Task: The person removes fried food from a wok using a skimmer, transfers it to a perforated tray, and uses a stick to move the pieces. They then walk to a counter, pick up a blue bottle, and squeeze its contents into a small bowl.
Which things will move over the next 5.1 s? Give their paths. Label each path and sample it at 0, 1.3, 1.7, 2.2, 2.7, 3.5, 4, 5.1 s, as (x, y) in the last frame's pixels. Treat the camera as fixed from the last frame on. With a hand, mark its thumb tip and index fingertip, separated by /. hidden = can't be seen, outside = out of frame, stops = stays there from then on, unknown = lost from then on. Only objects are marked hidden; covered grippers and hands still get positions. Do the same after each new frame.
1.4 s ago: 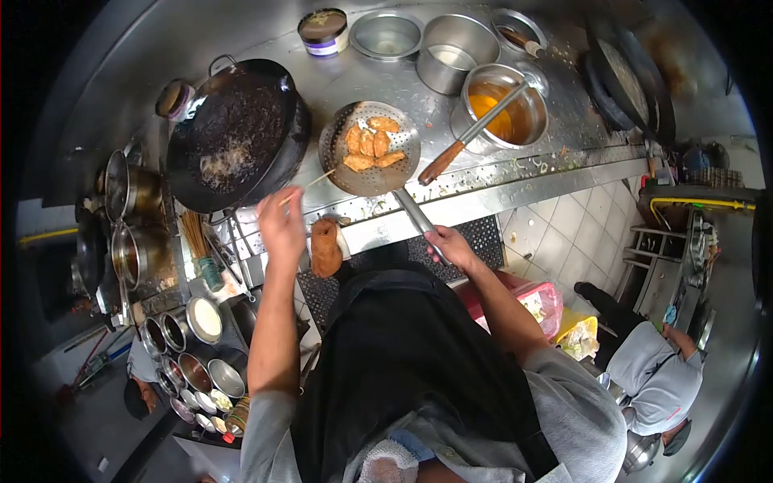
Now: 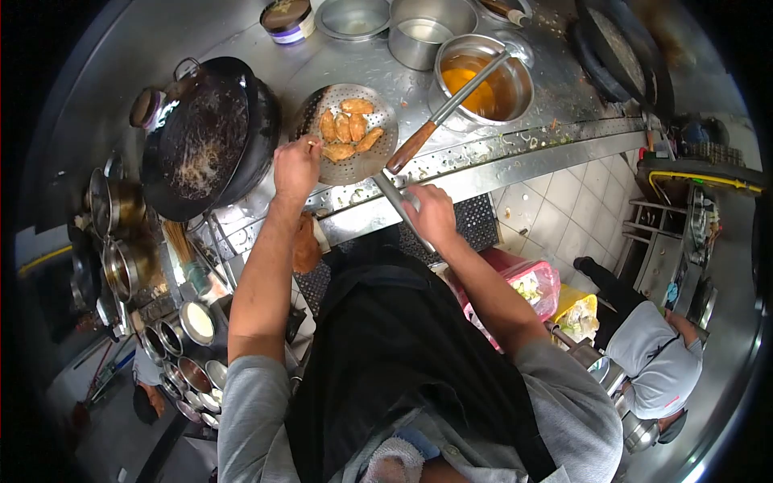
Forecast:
wooden chopstick: (314, 144) hidden (206, 183) (219, 204) (202, 216) (317, 131) (313, 131) hidden
fried chicken wing: (339, 152) (333, 148) (232, 140) (219, 176) (213, 167) hidden hidden hidden
fried chicken wing: (327, 126) (327, 126) (327, 126) (327, 126) (327, 126) (327, 126) (327, 126) (338, 153)
left hand: (320, 145)/(316, 145) (331, 152)/(328, 149) (210, 185)/(208, 180) (222, 220)/(217, 216) (199, 233)/(197, 233) (316, 133)/(314, 133) (325, 130)/(320, 133) (328, 141)/(324, 143)
right hand: (405, 203)/(409, 192) (343, 146)/(339, 139) (347, 219)/(346, 196) (376, 227)/(376, 205) (390, 228)/(391, 207) (434, 212)/(441, 195) (415, 197)/(420, 178) (355, 147)/(352, 148)

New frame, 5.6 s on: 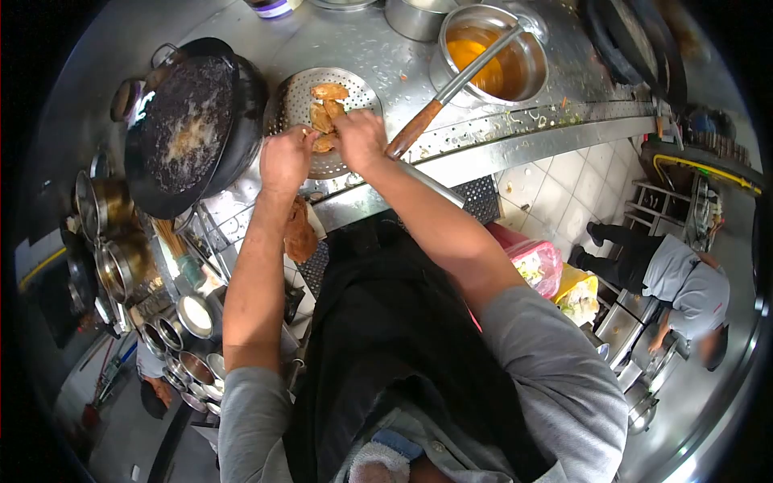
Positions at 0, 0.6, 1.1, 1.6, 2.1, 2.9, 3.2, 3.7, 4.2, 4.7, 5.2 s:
wooden chopstick: hidden (299, 131) (155, 227) (153, 242) (245, 230) (331, 123) (332, 125) (324, 131) (316, 137) (309, 143) (294, 144)
fried chicken wing: (324, 142) (324, 137) (171, 192) (173, 190) hidden hidden hidden hidden hidden hidden hidden
fried chicken wing: (366, 121) (366, 121) (366, 121) (366, 121) (366, 121) (366, 121) (359, 125) (332, 133) stops
left hand: (314, 131)/(307, 135) (293, 130)/(291, 129) (146, 245)/(148, 239) (143, 272)/(145, 268) (222, 251)/(224, 245) (323, 120)/(324, 120) (331, 124)/(328, 123) (311, 144)/(314, 141) (318, 133)/(317, 129) (311, 143)/(310, 140) (323, 129)/(321, 126)
right hand: (338, 142)/(340, 130) (398, 197)/(407, 190) (409, 213)/(408, 210) (409, 213)/(408, 210) (407, 215)/(408, 213) (407, 212)/(407, 200) (406, 208)/(409, 195) (344, 135)/(337, 126) (344, 127)/(339, 125) (347, 140)/(343, 130) (348, 131)/(346, 130)

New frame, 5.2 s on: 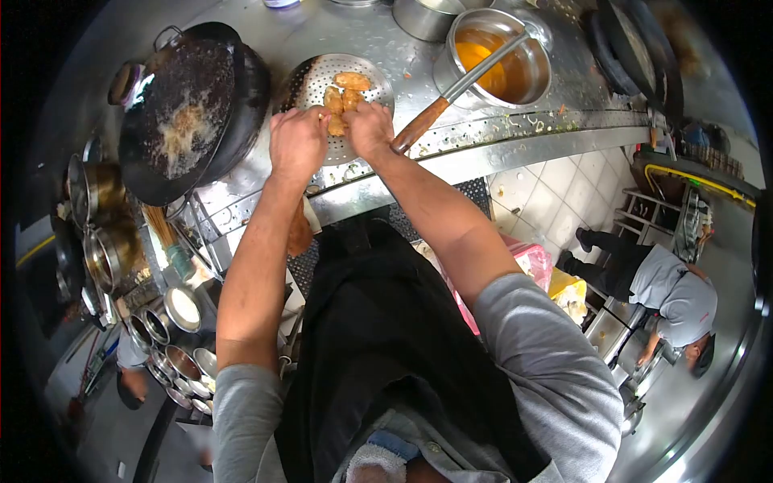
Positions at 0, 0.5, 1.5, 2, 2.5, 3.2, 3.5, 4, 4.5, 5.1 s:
wooden chopstick: (298, 133) (284, 133) (146, 208) (262, 156) (280, 140) (302, 122) (311, 115) (314, 116) (318, 112) (268, 136)
fried chicken wing: (337, 126) (333, 117) (168, 170) hidden hidden hidden hidden hidden hidden hidden
fried chicken wing: (333, 100) (333, 100) (333, 100) (333, 100) (333, 100) (338, 125) (338, 127) (338, 127) (338, 127) (327, 124)
left hand: (329, 119)/(327, 116) (263, 134)/(268, 134) (137, 223)/(136, 220) (249, 170)/(244, 167) (322, 111)/(318, 112) (332, 124)/(325, 124) (322, 113)/(315, 114) (324, 117)/(317, 118) (326, 110)/(319, 111) (245, 141)/(249, 140)
right hand: (350, 124)/(348, 123) (347, 166)/(350, 147) (381, 223)/(384, 219) (418, 203)/(425, 194) unknown

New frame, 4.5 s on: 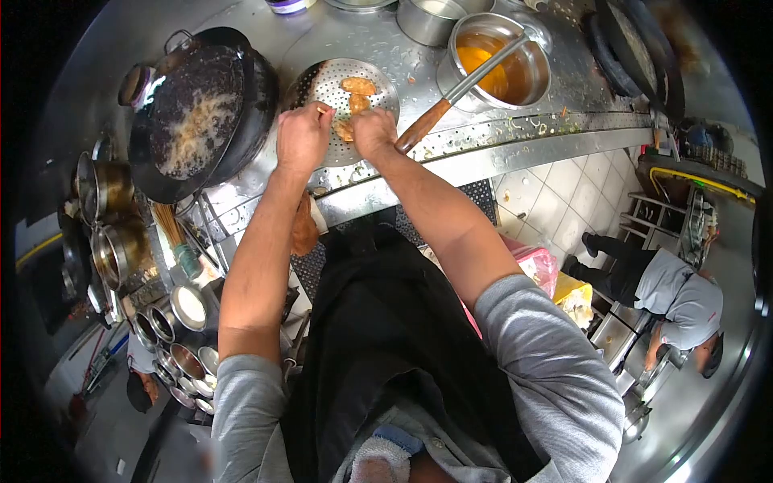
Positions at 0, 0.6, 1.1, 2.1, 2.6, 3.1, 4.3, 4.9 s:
wooden chopstick: (325, 114) (277, 136) (134, 197) (198, 202) (266, 154) (336, 117) (333, 109) (310, 131)
fried chicken wing: (344, 130) (334, 126) (157, 161) hidden hidden hidden hidden hidden
fried chicken wing: (359, 104) (359, 104) (359, 104) (359, 104) (359, 104) (359, 104) (353, 124) (350, 126)
left hand: (333, 112)/(326, 113) (254, 141)/(258, 140) (125, 211)/(128, 208) (174, 246)/(176, 241) (332, 119)/(331, 117) (339, 119)/(336, 119) (336, 108)/(333, 109) (294, 134)/(297, 132)
right hand: (358, 128)/(357, 129) (379, 169)/(385, 168) (407, 222)/(407, 219) (429, 200)/(432, 199) (451, 203)/(455, 202) (434, 194)/(438, 189) (369, 119)/(368, 120) (360, 150)/(367, 128)

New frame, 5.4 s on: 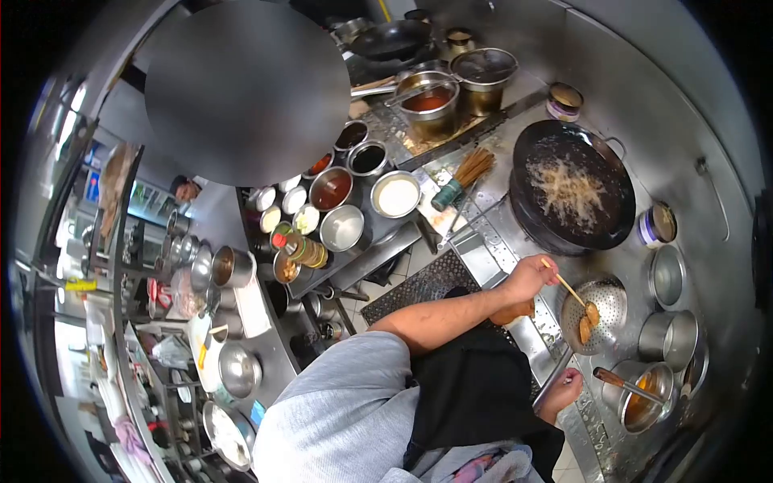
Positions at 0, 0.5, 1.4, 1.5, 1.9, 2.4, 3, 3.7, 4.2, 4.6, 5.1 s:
wooden chopstick: (565, 284) (548, 288) hidden hidden hidden (592, 313) (595, 271) (594, 232) (607, 316) (609, 315) hidden
fried chicken wing: (585, 330) (589, 333) (595, 338) (596, 338) (593, 339) (590, 333) (620, 293) (605, 239) hidden hidden hidden
left hand: (554, 270)/(555, 272) (535, 284)/(536, 281) (614, 327)/(611, 324) (616, 327)/(613, 324) (617, 328)/(613, 326) (593, 302)/(590, 303) (582, 259)/(583, 259) (593, 231)/(591, 228) (606, 312)/(605, 309) (610, 313)/(609, 311) (608, 318)/(607, 316)
right hand: (566, 372)/(567, 374) (567, 402)/(570, 396) (501, 455)/(501, 458) (503, 454)/(504, 457) (510, 451)/(510, 454) (508, 450)/(509, 453) (518, 443)/(519, 446) (515, 445)/(516, 448) (514, 447)/(515, 450) (520, 447)/(523, 448) (593, 362)/(599, 359)

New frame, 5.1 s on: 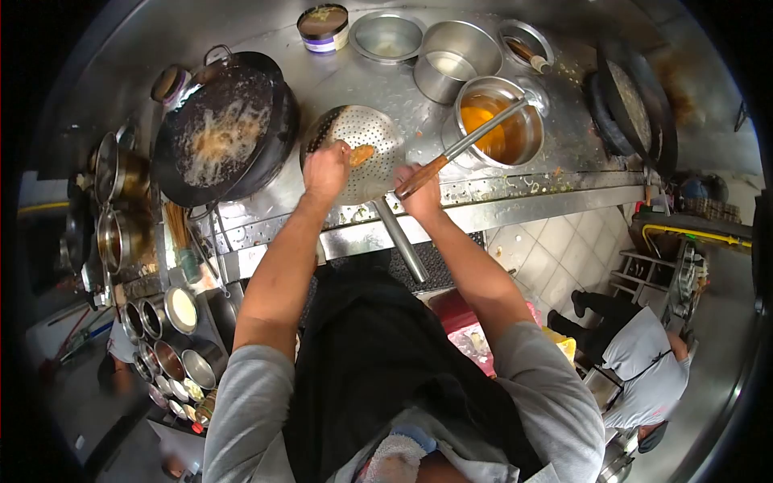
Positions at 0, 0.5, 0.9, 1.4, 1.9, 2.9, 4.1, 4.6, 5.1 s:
wooden chopstick: hidden hidden hidden hidden (283, 159) (139, 206) (209, 424) outside hidden
perforated metal skimmer: (353, 155) (353, 155) (353, 155) (353, 155) (353, 155) (355, 148) (342, 133) stops
fried chicken wing: (361, 155) (355, 157) (358, 156) (361, 151) (346, 142) (177, 170) hidden hidden hidden
left hand: (347, 152)/(345, 150) (339, 152)/(335, 152) (349, 148)/(347, 148) (356, 146)/(354, 146) (261, 166)/(265, 165) (133, 216)/(134, 213) (214, 431)/(212, 429) outside outside
right hand: (401, 181)/(401, 174) (365, 159)/(367, 149) (365, 159)/(365, 148) (365, 157)/(366, 145) (351, 242)/(357, 215) (370, 259)/(377, 262) (300, 283)/(290, 278) (265, 341)/(254, 338) (264, 363)/(256, 359)

